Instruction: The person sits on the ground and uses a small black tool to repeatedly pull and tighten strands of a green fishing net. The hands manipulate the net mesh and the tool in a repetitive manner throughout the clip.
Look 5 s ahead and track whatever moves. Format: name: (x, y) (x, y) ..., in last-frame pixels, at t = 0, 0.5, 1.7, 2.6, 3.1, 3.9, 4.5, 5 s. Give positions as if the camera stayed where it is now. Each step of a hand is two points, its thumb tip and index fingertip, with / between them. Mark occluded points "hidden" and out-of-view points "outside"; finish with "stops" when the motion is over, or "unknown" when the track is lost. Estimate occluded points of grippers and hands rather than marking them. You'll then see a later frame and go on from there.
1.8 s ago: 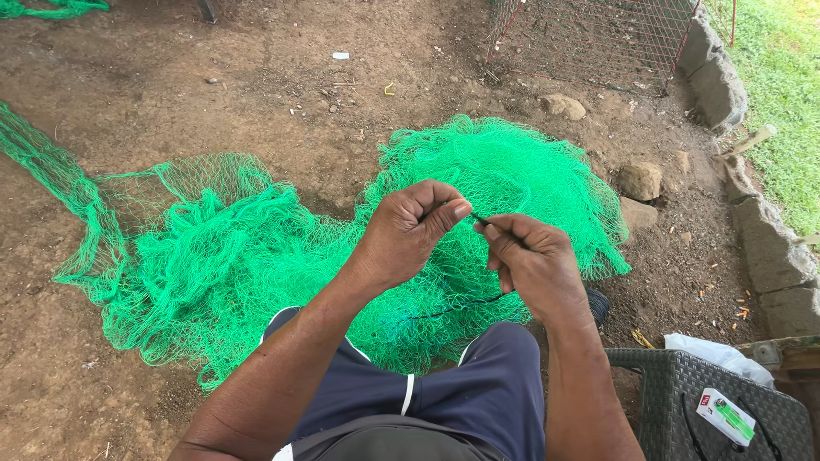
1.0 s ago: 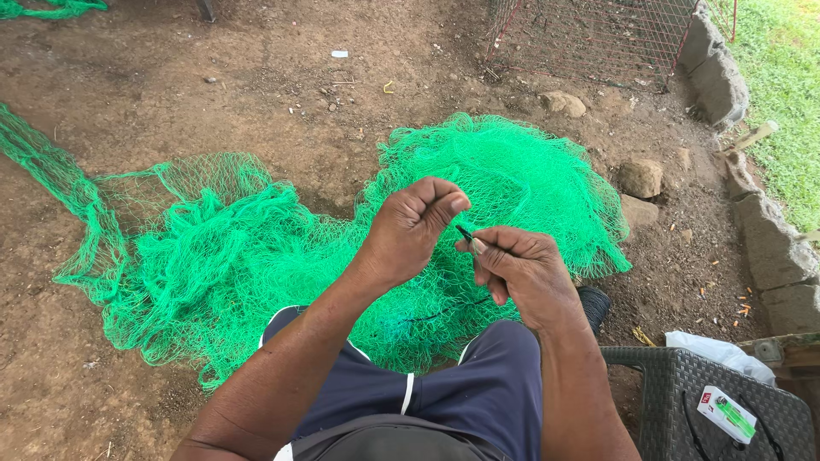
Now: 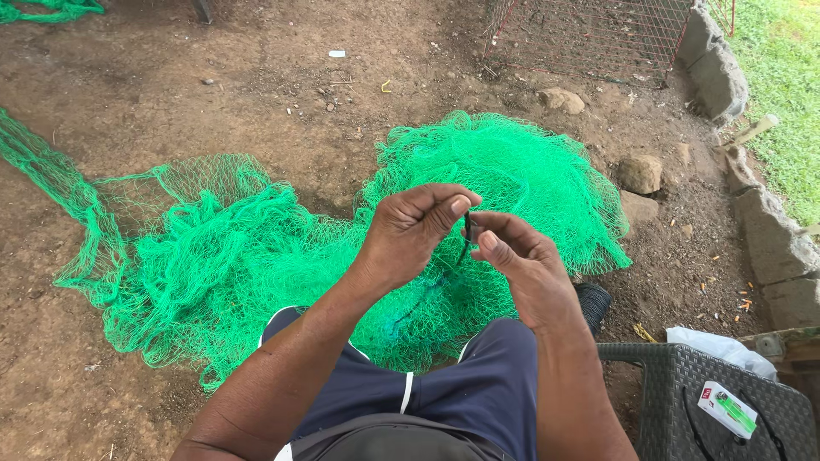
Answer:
black cord with stiff needle-like tip: (466, 228) (516, 215) (579, 193) (575, 204) (595, 202) (640, 196) (590, 198) (556, 196)
left hand: (464, 204)/(476, 200) (473, 251)/(478, 229) (451, 254)/(457, 229) (425, 216)/(419, 215) (430, 184)/(426, 179) (388, 141)/(392, 128) (455, 237)/(467, 206) (473, 191)/(469, 182)
right hand: (488, 238)/(476, 219) (525, 221)/(516, 212) (580, 194)/(571, 189) (583, 214)/(576, 204) (602, 211)/(586, 208) (646, 204)/(635, 207) (591, 203)/(581, 192) (556, 203)/(548, 188)

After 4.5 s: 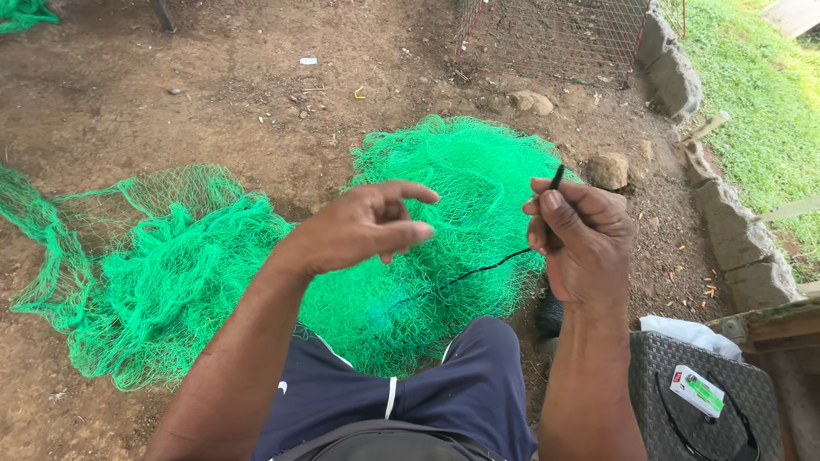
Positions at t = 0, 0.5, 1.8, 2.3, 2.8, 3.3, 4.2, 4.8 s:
black cord with stiff needle-like tip: (552, 192) (520, 192) (472, 206) (468, 219) (463, 227) (495, 205) (468, 221) (464, 222)
left hand: (424, 238)/(435, 206) (440, 192)/(435, 182) (460, 209)/(468, 193) (449, 180)/(462, 183) (462, 198)/(474, 205) (435, 216)/(442, 216) (444, 206)/(443, 209) (442, 200)/(442, 208)
right hand: (553, 197)/(543, 187) (520, 199)/(512, 185) (483, 210)/(479, 206) (489, 218)/(481, 204) (464, 218)/(456, 213) (505, 215)/(489, 213) (476, 225)/(472, 222) (473, 226)/(470, 224)

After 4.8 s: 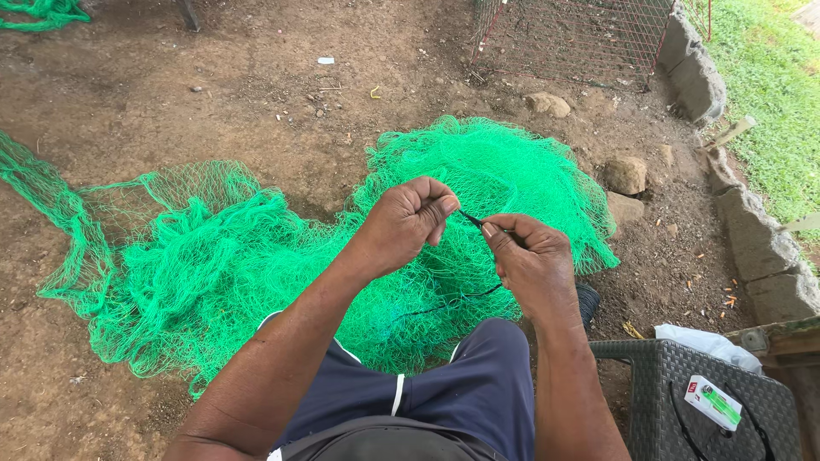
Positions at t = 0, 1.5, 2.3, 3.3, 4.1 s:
black cord with stiff needle-like tip: (477, 223) (477, 220) (476, 222) (510, 201) (517, 197)
left hand: (455, 200)/(455, 209) (456, 204)/(472, 202) (460, 189)/(473, 192) (458, 226)/(467, 230) (454, 235)/(457, 234)
right hand: (486, 227)/(483, 225) (493, 229)/(484, 227) (497, 219)/(475, 218) (514, 210)/(499, 206) (513, 206)/(505, 201)

